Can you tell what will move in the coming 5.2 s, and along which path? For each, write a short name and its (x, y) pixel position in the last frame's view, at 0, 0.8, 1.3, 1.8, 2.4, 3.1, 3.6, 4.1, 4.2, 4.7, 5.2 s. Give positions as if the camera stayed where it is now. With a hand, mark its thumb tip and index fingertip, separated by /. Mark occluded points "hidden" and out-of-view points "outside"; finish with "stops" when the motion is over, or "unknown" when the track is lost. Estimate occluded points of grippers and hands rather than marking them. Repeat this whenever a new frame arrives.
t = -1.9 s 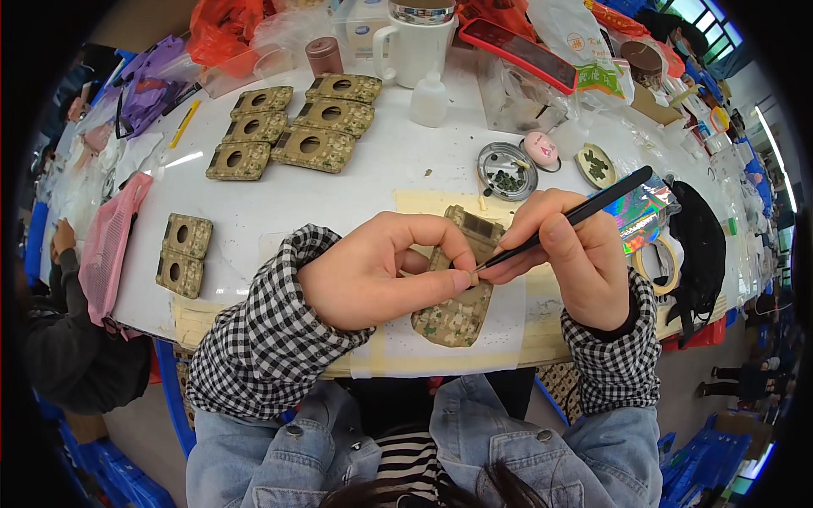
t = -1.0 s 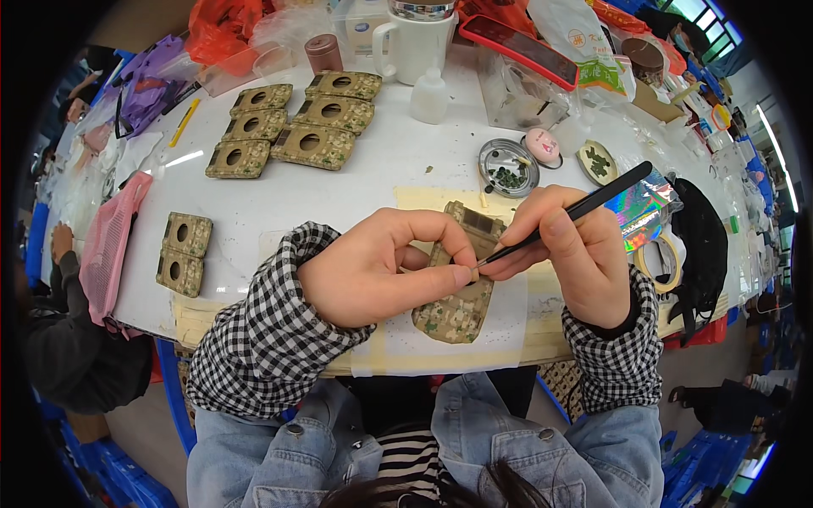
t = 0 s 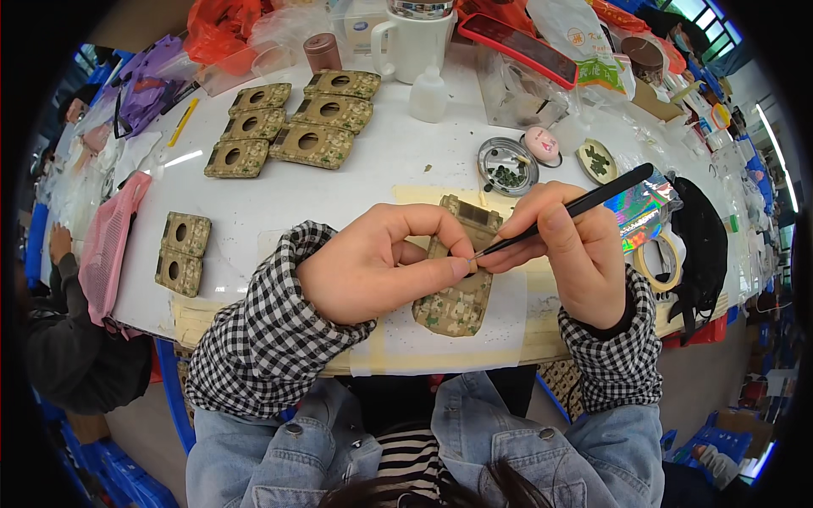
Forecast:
black tweezers: (569, 210) (594, 260) (593, 261) (592, 264) (591, 266) (593, 276) (593, 273) (592, 273) (592, 273) (594, 266) (597, 259)
right hand: (552, 199)/(513, 231) (549, 273)/(516, 266) (541, 281)/(512, 269) (537, 284)/(512, 271) (542, 287)/(511, 271) (536, 301)/(510, 275) (540, 297)/(512, 274) unknown

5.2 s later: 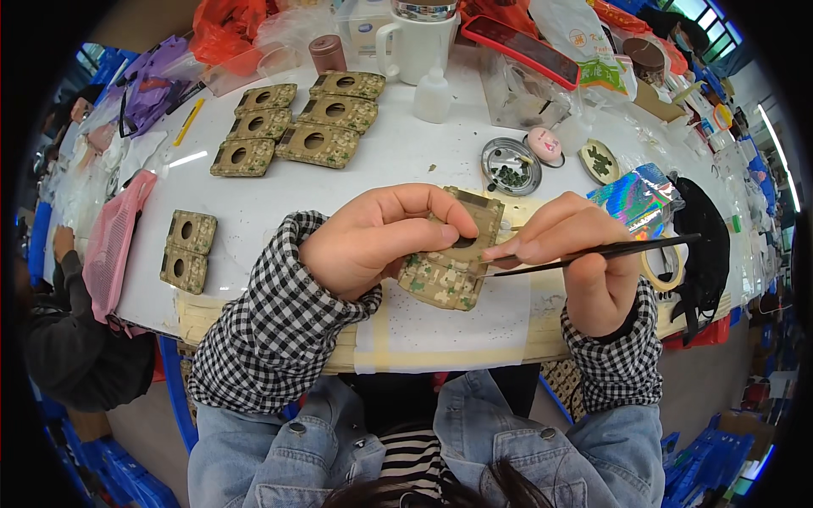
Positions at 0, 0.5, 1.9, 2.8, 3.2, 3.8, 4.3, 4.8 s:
camouflage model tank hull: (450, 250) (431, 188) (435, 190) (445, 180) (443, 177) (465, 209) (467, 216) (466, 218)
black tweezers: (594, 254) (601, 201) (586, 213) (585, 211) (582, 214) (604, 236) stops
left hand: (444, 235)/(461, 234) (411, 163)/(443, 160) (418, 162)/(447, 158) (418, 172)/(411, 138) (415, 172)/(421, 141) (440, 187)/(450, 164) (447, 193)/(452, 170) (450, 195)/(453, 171)
right hand: (581, 260)/(532, 243) (582, 181)/(562, 167) (562, 194)/(551, 180) (579, 217)/(566, 151) (587, 227)/(563, 154) (568, 244)/(553, 209) (560, 237)/(538, 220) (553, 243)/(535, 226)

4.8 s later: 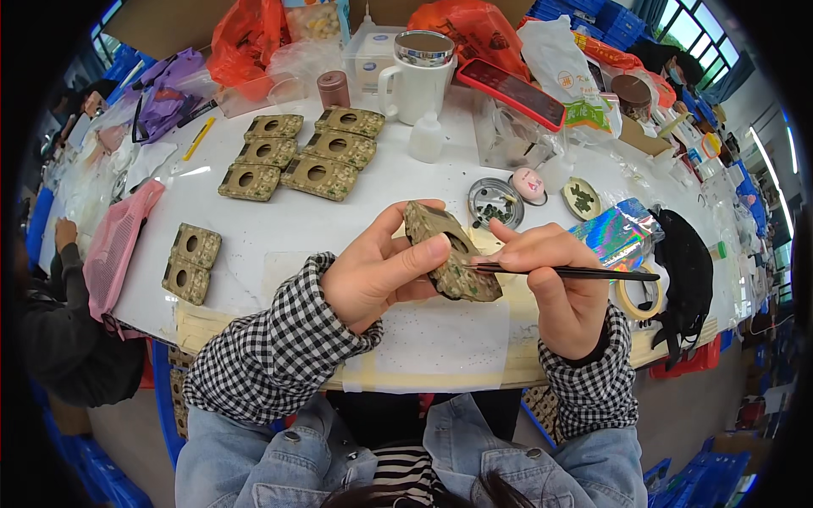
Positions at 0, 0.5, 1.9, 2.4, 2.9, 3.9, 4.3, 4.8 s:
camouflage model tank hull: (452, 253) hidden (406, 234) (386, 249) stops
black tweezers: (569, 272) (568, 272) (571, 229) (567, 243) (546, 253) (553, 249) stops
right hand: (525, 276)/(510, 261) (528, 276)/(509, 263) (584, 213)/(538, 224) (564, 228)/(524, 239) (532, 239)/(497, 245) (544, 239)/(513, 236) (548, 240)/(519, 238) (553, 238)/(524, 235)

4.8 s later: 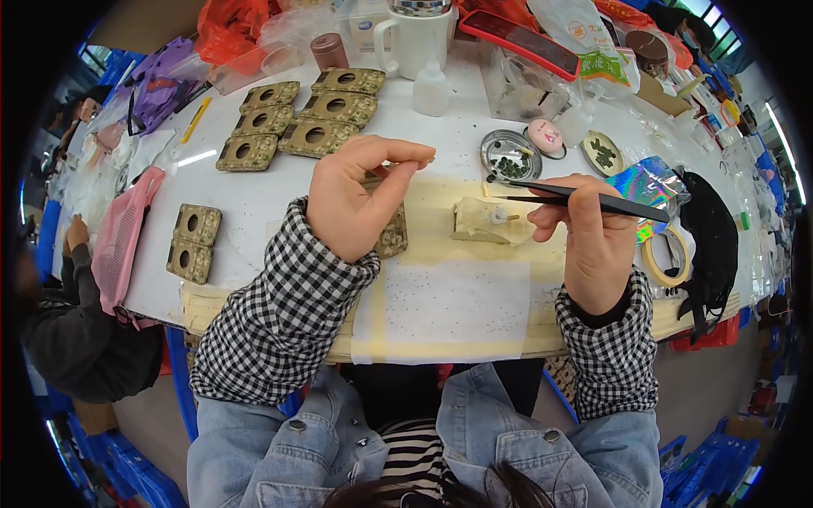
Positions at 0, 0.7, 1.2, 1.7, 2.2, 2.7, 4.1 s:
camouflage model tank hull: (385, 216) (385, 216) (385, 216) (385, 216) (385, 216) (385, 216) (397, 143)
black tweezers: (581, 198) (587, 197) (585, 200) (584, 200) (584, 201) (596, 202) (568, 223)
left hand: (418, 165)/(421, 164) (435, 224)/(434, 225) (427, 225)/(431, 220) (425, 201)/(432, 188) (410, 158)/(415, 142) (417, 192)/(354, 129) (367, 135)/(404, 126)

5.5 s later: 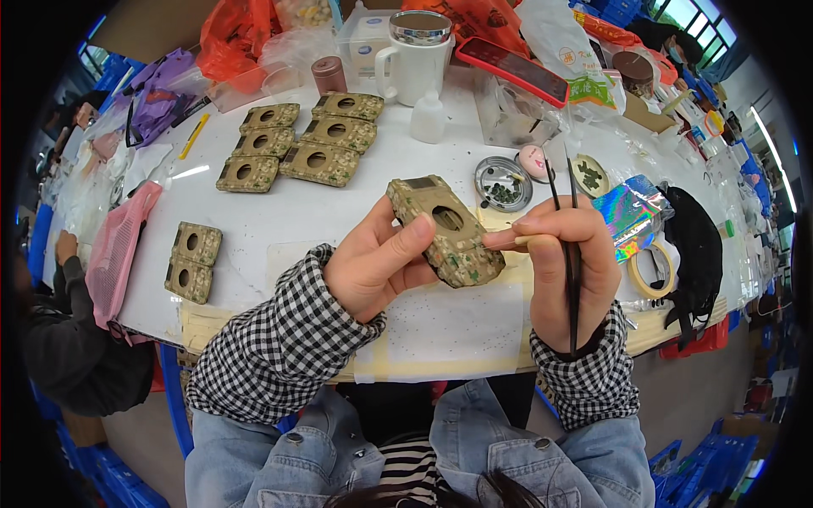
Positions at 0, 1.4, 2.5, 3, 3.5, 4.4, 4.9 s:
camouflage model tank hull: hidden (404, 184) (390, 202) stops
black tweezers: (569, 248) (551, 252) (506, 307) (500, 305) (497, 310) (492, 320) (492, 319)
right hand: (521, 238)/(526, 226) (524, 230)/(530, 223) (471, 315)/(472, 306) (465, 310)/(468, 304) unknown

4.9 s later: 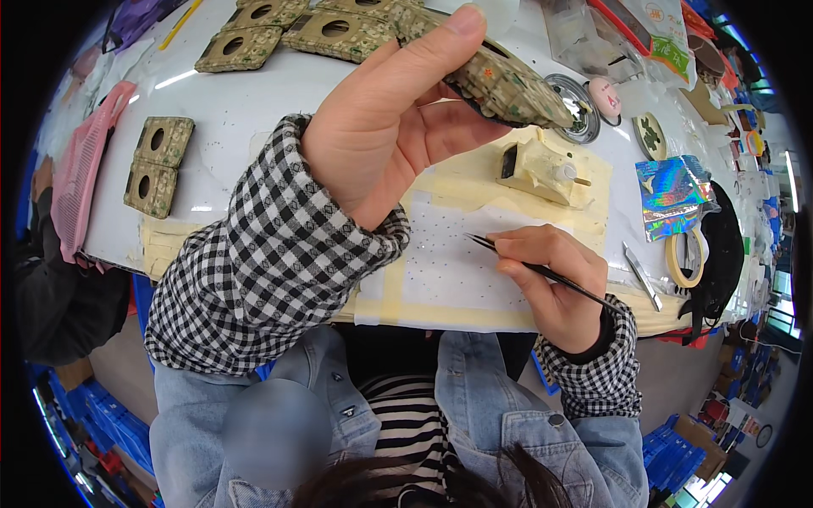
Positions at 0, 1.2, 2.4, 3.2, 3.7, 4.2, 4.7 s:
camouflage model tank hull: (489, 70) (488, 69) (488, 70) (487, 70) (466, 135) (458, 143) (461, 142)
black tweezers: (542, 271) (541, 272) (542, 272) (546, 268) (659, 249) (646, 257) (672, 229)
left hand: (429, 14)/(486, 31) (423, 11)/(487, 28) (422, 9)/(486, 25) (414, 16)/(480, 31) (425, 34)/(525, 111) (421, 50)/(533, 130) (418, 46)/(534, 120)
right hand: (500, 268)/(507, 250) (498, 269)/(506, 252) (499, 269)/(507, 254) (503, 265)/(511, 250) (616, 243)/(628, 219) (583, 253)/(613, 216) (644, 221)/(636, 196)

